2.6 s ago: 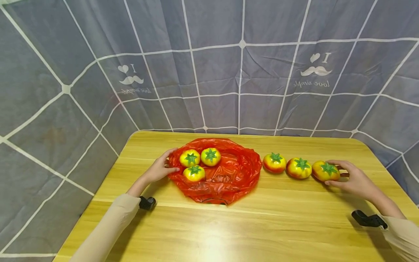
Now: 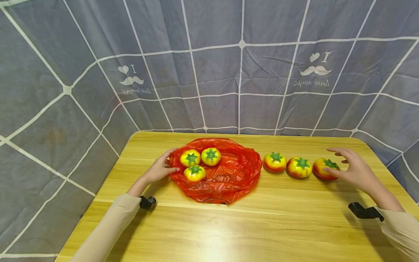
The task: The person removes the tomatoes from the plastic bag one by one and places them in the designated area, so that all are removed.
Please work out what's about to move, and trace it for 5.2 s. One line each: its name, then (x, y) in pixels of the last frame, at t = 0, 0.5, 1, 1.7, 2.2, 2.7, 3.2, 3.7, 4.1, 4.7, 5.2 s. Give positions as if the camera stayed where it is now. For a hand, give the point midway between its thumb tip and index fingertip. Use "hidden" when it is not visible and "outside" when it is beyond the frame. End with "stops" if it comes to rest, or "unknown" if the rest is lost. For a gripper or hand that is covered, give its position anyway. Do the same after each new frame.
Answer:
right hand: (325, 160) (310, 154) (294, 151) (263, 152) (241, 151) (226, 153) (215, 153) (212, 153) (210, 154) stops

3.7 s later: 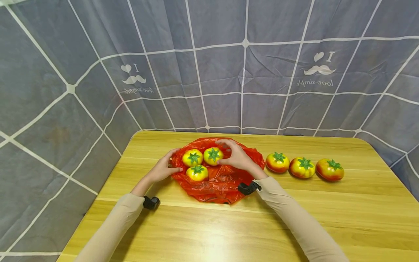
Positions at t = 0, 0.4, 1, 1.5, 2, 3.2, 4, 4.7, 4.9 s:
yellow-red tomato with green stem: (213, 156) (213, 156) (213, 156) (213, 156) (213, 156) (216, 155) (230, 153) (243, 156) (247, 156)
right hand: (214, 152) (213, 154) (212, 156) (211, 157) (211, 157) (214, 156) (229, 154) (243, 157) (247, 157)

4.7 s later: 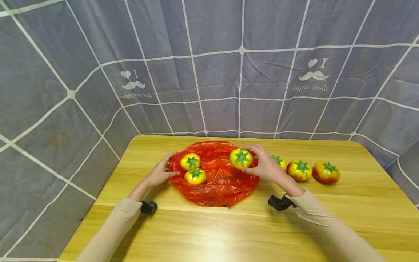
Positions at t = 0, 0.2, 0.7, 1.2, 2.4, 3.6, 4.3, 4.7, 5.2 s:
yellow-red tomato with green stem: (241, 159) (245, 159) (256, 162) (266, 166) (275, 178) (277, 183) stops
right hand: (240, 160) (244, 160) (255, 163) (266, 169) (275, 181) (278, 185) (280, 186) (280, 184) (275, 179)

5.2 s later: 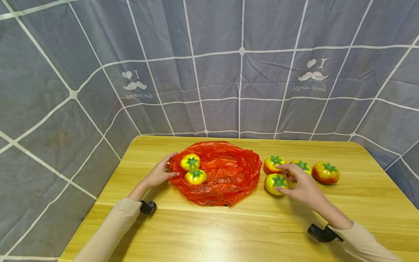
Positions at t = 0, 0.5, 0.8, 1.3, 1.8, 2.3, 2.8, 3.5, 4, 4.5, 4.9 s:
right hand: (274, 179) (258, 176) (248, 173) (230, 171) (214, 168) (204, 168) (199, 170) (198, 175) (195, 176) stops

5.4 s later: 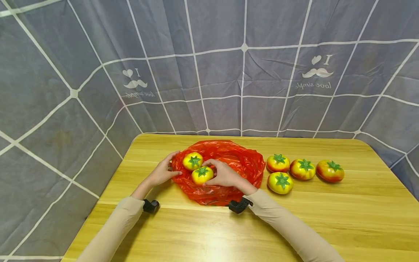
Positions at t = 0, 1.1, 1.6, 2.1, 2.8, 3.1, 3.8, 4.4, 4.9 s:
yellow-red tomato with green stem: (202, 175) (210, 171) (214, 170) (219, 168) (228, 167) (233, 167) (251, 164) (268, 167) (283, 167)
right hand: (200, 176) (209, 172) (212, 170) (217, 168) (226, 168) (231, 168) (249, 165) (267, 168) (283, 168)

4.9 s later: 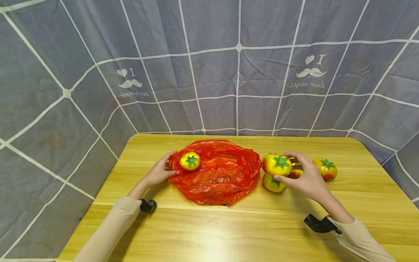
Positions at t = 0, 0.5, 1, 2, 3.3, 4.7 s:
yellow-red tomato with green stem: (278, 165) (292, 168) (302, 173) (304, 183) (302, 185) (300, 185)
right hand: (278, 166) (292, 168) (303, 175) (305, 185) (304, 187) (289, 176)

